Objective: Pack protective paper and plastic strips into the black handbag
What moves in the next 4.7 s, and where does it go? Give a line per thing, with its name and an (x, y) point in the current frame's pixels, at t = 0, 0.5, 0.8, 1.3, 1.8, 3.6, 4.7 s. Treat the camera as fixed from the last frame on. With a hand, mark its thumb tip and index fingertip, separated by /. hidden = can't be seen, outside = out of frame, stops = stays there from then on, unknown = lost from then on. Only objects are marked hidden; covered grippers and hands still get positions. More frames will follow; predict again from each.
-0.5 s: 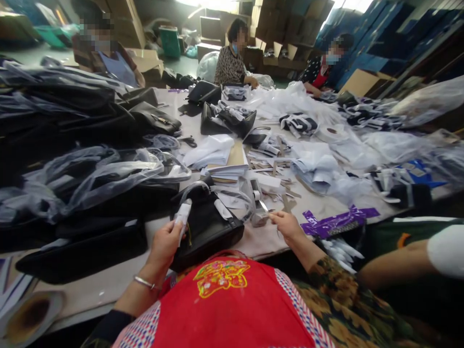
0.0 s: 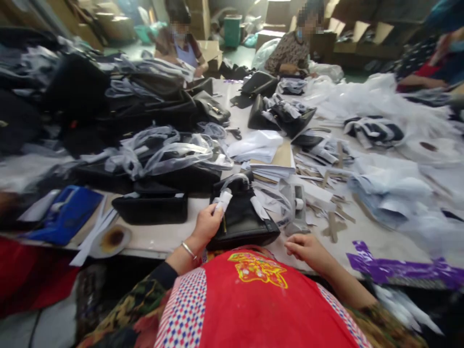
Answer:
white protective paper wrap: (223, 202) (221, 203) (223, 202) (224, 203) (216, 205) hidden (216, 211)
small piece of clear tape: (283, 239) (220, 206) hidden hidden hidden hidden hidden
left hand: (222, 208)/(224, 210) (217, 212)/(220, 215) (217, 213)/(219, 212) (218, 212)/(220, 211) (213, 206)/(219, 210) unknown
right hand: (284, 240)/(285, 246) (221, 208)/(224, 216) (218, 208)/(225, 215) (218, 211)/(225, 215) (212, 206)/(220, 213) unknown

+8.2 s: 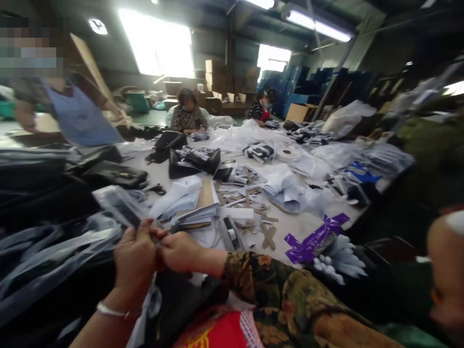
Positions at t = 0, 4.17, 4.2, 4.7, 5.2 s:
strap in clear plastic sleeve: (129, 211) (219, 260) (220, 260) (259, 285) (224, 281)
left hand: (153, 220)/(155, 223) (180, 272)/(183, 266) (180, 272)/(183, 267) (184, 256)/(184, 256) (180, 256)/(185, 254)

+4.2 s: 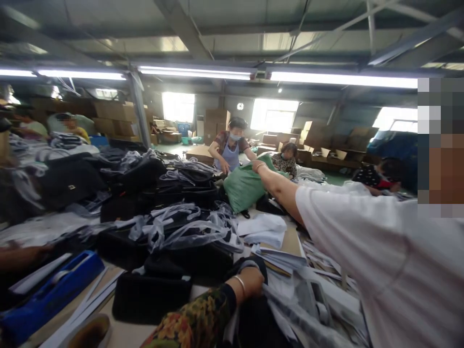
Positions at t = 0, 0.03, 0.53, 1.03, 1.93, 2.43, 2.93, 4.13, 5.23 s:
strap in clear plastic sleeve: (301, 319) (301, 319) outside outside (280, 296) (302, 335) (302, 336) (319, 293) (293, 264)
left hand: (258, 296)/(260, 292) (257, 295)/(260, 293) (262, 284)/(260, 283) (257, 280)/(260, 282) (257, 280)/(259, 282) (257, 280)/(259, 281) (257, 280)/(258, 281) (292, 287)/(292, 262) (275, 241)/(276, 250)

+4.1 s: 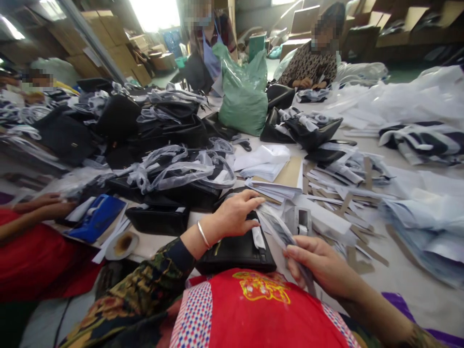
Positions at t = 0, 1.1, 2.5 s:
strap in clear plastic sleeve: (281, 232) (258, 205) (222, 186)
left hand: (257, 223)/(264, 200) (242, 181)/(247, 189) (234, 197)/(236, 205)
right hand: (285, 248)/(292, 265) (248, 201)/(251, 206) (244, 206)/(246, 217)

